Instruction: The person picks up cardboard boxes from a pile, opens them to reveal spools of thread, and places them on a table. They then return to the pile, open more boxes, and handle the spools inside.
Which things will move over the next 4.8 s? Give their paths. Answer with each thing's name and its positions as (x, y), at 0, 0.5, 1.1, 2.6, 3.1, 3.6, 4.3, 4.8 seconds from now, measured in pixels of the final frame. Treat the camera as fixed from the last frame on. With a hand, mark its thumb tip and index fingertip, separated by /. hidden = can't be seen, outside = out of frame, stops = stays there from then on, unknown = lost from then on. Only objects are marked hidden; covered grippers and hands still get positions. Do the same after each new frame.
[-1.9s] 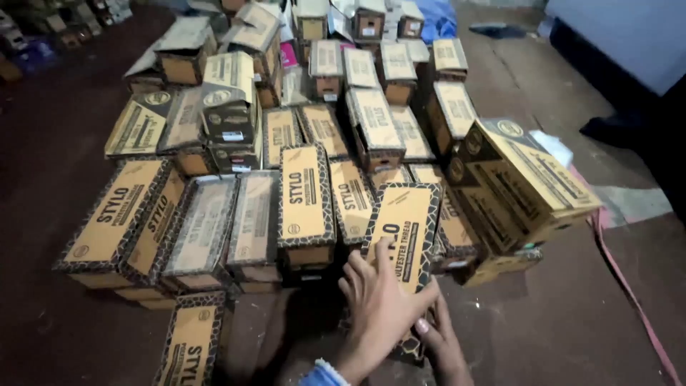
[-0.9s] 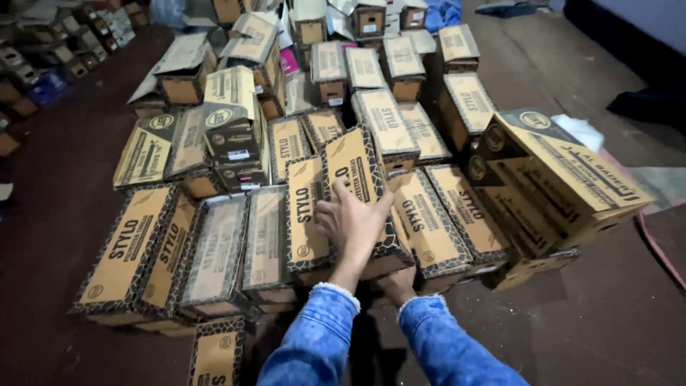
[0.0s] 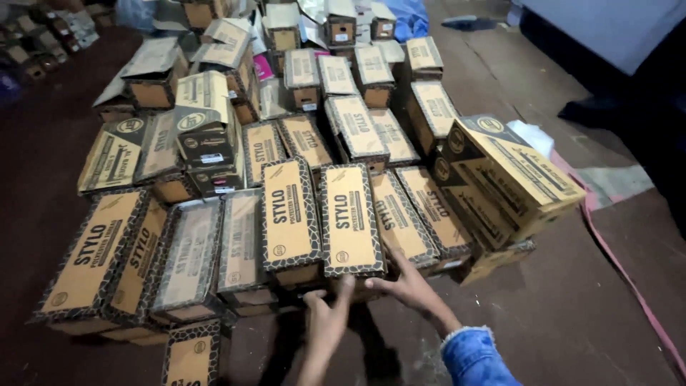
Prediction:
Stylo thread box with black patterned edges: (350, 222) (340, 217) (341, 207) stops
Stylo thread box with black patterned edges: (193, 358) (193, 358) (193, 358) outside outside outside hidden hidden
left hand: (348, 278)/(326, 296) (327, 263)/(340, 262) (254, 372)/(243, 377) outside outside outside (305, 125)/(288, 71) outside
right hand: (365, 283)/(380, 234) (364, 236)/(368, 226) (414, 292)/(396, 312) outside outside outside (329, 135)/(347, 94) outside

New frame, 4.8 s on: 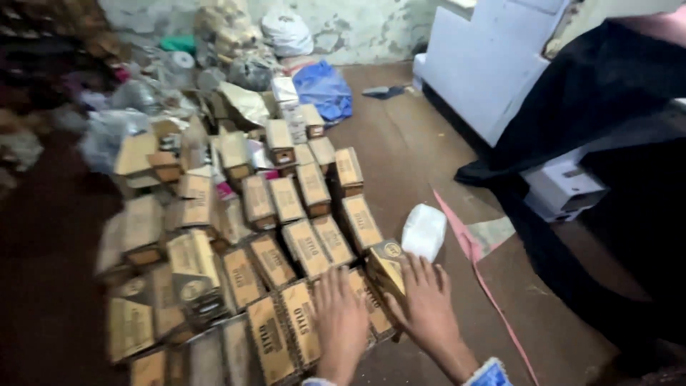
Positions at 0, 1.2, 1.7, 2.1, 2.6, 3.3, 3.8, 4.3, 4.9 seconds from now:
left hand: (366, 294)/(343, 267) (524, 161)/(514, 139) (488, 78)/(493, 71) (477, 42)/(478, 31) (449, 31)/(454, 22) outside outside outside outside
right hand: (388, 293)/(403, 258) (557, 162)/(576, 128) (517, 86)/(531, 58) (496, 41)/(503, 23) (469, 5)/(473, 1) outside outside outside outside

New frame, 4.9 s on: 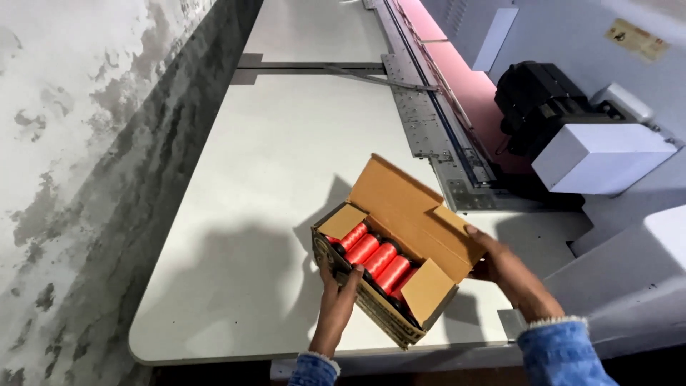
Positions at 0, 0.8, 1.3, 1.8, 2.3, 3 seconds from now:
Al Bader black and tan thread box: (386, 261) (387, 259) (380, 262) (434, 248) (461, 258) (461, 258)
Al Bader black and tan thread box: (384, 321) (384, 321) (384, 321) (368, 276) (371, 273) (362, 279)
left hand: (358, 262)/(321, 255) (340, 238)/(315, 219) (344, 252)/(315, 233) (393, 294)/(347, 280) (373, 296)/(344, 274) (339, 280)/(322, 284)
right hand: (470, 228)/(458, 238) (418, 306)/(420, 274) (399, 314)/(410, 276) (456, 284)/(478, 242) (431, 298)/(438, 271) (369, 363)/(359, 325)

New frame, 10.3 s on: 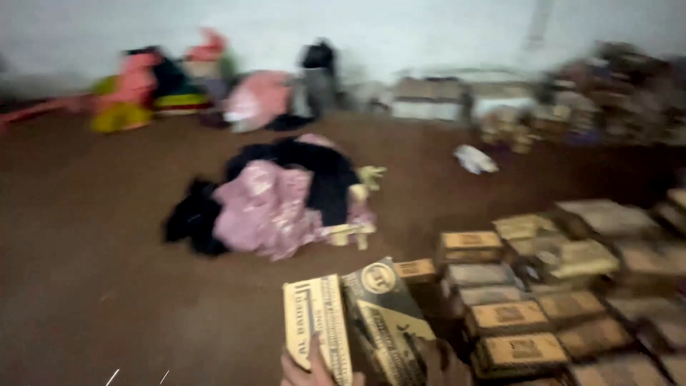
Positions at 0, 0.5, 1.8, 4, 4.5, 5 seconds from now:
Stylo thread box with black patterned edges: (522, 354) (522, 354) (522, 354) (522, 353) (507, 338) (519, 346)
Al Bader black and tan thread box: (388, 320) (417, 299) (420, 343) stops
Al Bader black and tan thread box: (317, 328) (371, 253) (399, 308) (407, 301) stops
left hand: (360, 364)/(315, 336) (370, 303)/(362, 255) (396, 326)/(397, 306) unknown
right hand: (422, 366)/(414, 340) (380, 326)/(425, 319) (400, 348)/(426, 352) (496, 352)/(513, 382) (474, 319)/(493, 316) (515, 375)/outside

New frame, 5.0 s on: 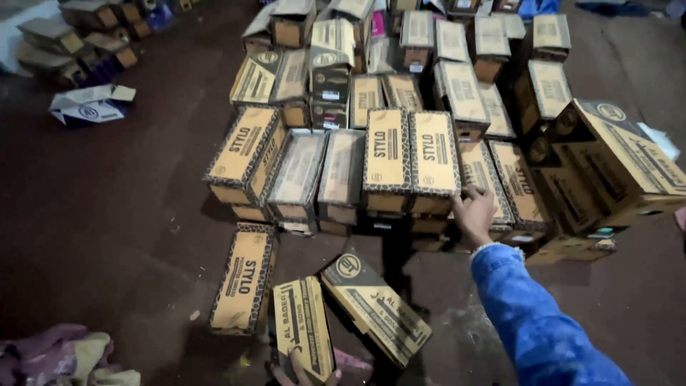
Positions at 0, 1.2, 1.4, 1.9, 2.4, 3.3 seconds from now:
right hand: (453, 190)/(466, 189) (414, 322)/(415, 309) (390, 348)/(399, 312) (369, 311)/(377, 298) (366, 323)/(381, 287) (380, 358)/(396, 313)

